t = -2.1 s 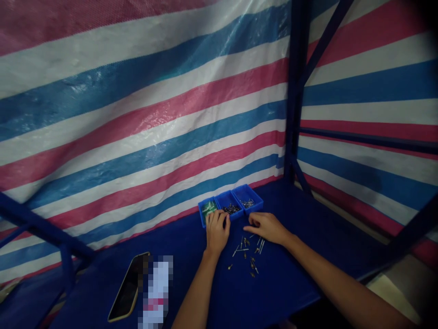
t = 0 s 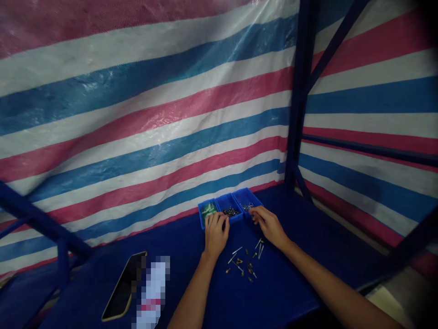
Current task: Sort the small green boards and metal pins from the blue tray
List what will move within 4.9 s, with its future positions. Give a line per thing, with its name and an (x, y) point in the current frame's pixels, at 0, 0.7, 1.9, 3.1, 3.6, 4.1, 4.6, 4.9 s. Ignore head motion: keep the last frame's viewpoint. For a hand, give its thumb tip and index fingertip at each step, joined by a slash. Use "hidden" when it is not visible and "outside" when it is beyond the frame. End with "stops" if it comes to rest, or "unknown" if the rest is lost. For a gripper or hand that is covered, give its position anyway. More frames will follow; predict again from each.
right hand: (256, 214)/(248, 214) (249, 222)/(244, 219) (250, 218)/(243, 218) (251, 217)/(252, 218) (254, 215)/(248, 213) (256, 213)/(249, 210) (240, 245)/(240, 235) (238, 247)/(239, 244)

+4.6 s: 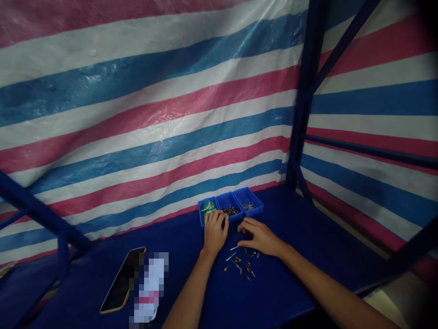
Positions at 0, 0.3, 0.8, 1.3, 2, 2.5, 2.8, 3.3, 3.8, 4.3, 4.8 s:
silver metal pin: (233, 248) (233, 248) (237, 249) (238, 245) (236, 228) (247, 213) (246, 217) (244, 213) (246, 211) (245, 213) (247, 217)
right hand: (239, 243)/(239, 233) (237, 245)/(237, 242) (237, 244)/(238, 240) (241, 239)/(239, 242) (242, 227)/(239, 230) (249, 215)/(249, 217) (247, 218)/(249, 221) (249, 217)/(243, 216) (252, 214)/(245, 212) (250, 215)/(245, 214) (248, 216)/(252, 221)

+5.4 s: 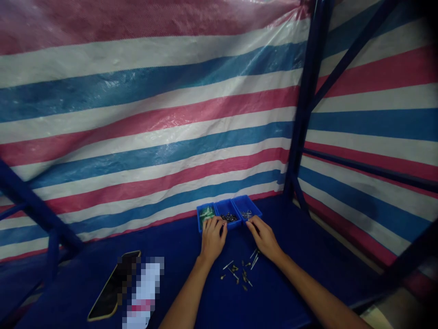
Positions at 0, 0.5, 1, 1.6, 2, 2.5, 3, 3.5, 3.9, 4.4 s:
right hand: (249, 223)/(249, 228) (250, 222)/(245, 222) (249, 222)/(246, 221) (250, 222)/(247, 220) (251, 221)/(246, 219) (251, 222)/(249, 222) (250, 221)/(252, 225) (255, 219)/(249, 217) (253, 221)/(246, 217) (253, 220)/(250, 220)

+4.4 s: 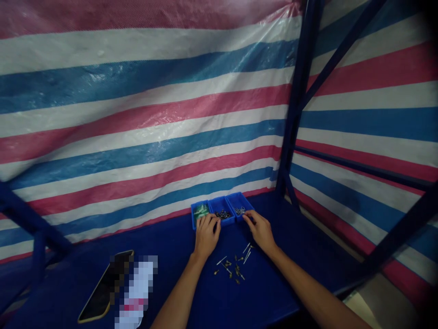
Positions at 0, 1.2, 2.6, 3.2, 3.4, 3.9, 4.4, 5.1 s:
silver metal pin: (221, 260) (221, 260) (233, 222) (240, 218) (240, 220) (240, 218) (239, 215) (239, 211)
right hand: (245, 216)/(243, 216) (247, 214)/(246, 210) (238, 222)/(232, 221) (242, 218)/(242, 221) (241, 220)/(242, 223) (242, 219)/(239, 220) (243, 218)/(239, 216) (246, 215)/(239, 211)

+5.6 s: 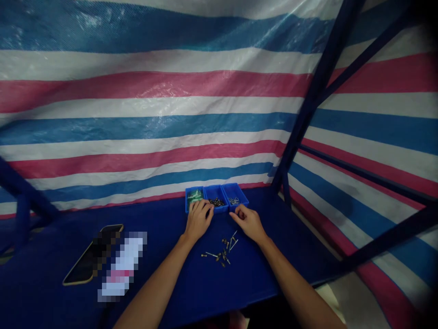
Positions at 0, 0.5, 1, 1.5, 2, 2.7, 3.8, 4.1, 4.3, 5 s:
silver metal pin: (234, 239) (234, 239) (240, 234) (239, 233) (232, 224) (239, 220) (231, 216) stops
right hand: (231, 213)/(235, 215) (228, 228)/(236, 226) (230, 227)/(235, 227) (232, 226)/(240, 227) (237, 227)/(235, 227) (242, 223)/(243, 225) (233, 216)/(234, 219) (234, 213)/(232, 216) stops

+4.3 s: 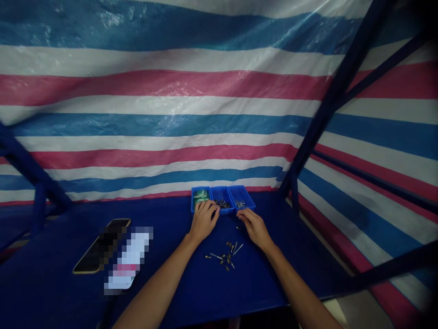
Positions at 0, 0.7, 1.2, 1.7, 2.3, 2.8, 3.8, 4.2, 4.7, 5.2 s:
silver metal pin: (238, 215) (240, 216) (239, 213) (243, 214) (241, 214) (243, 207) (245, 211) (247, 207) hidden hidden
right hand: (241, 214)/(237, 217) (243, 214)/(238, 219) (243, 213)/(238, 215) (245, 211)/(242, 212) (244, 211)/(241, 211) (247, 210)/(241, 207) (246, 209)/(250, 214) (250, 209)/(245, 206) (252, 207)/(248, 206) (245, 211)/(245, 208)

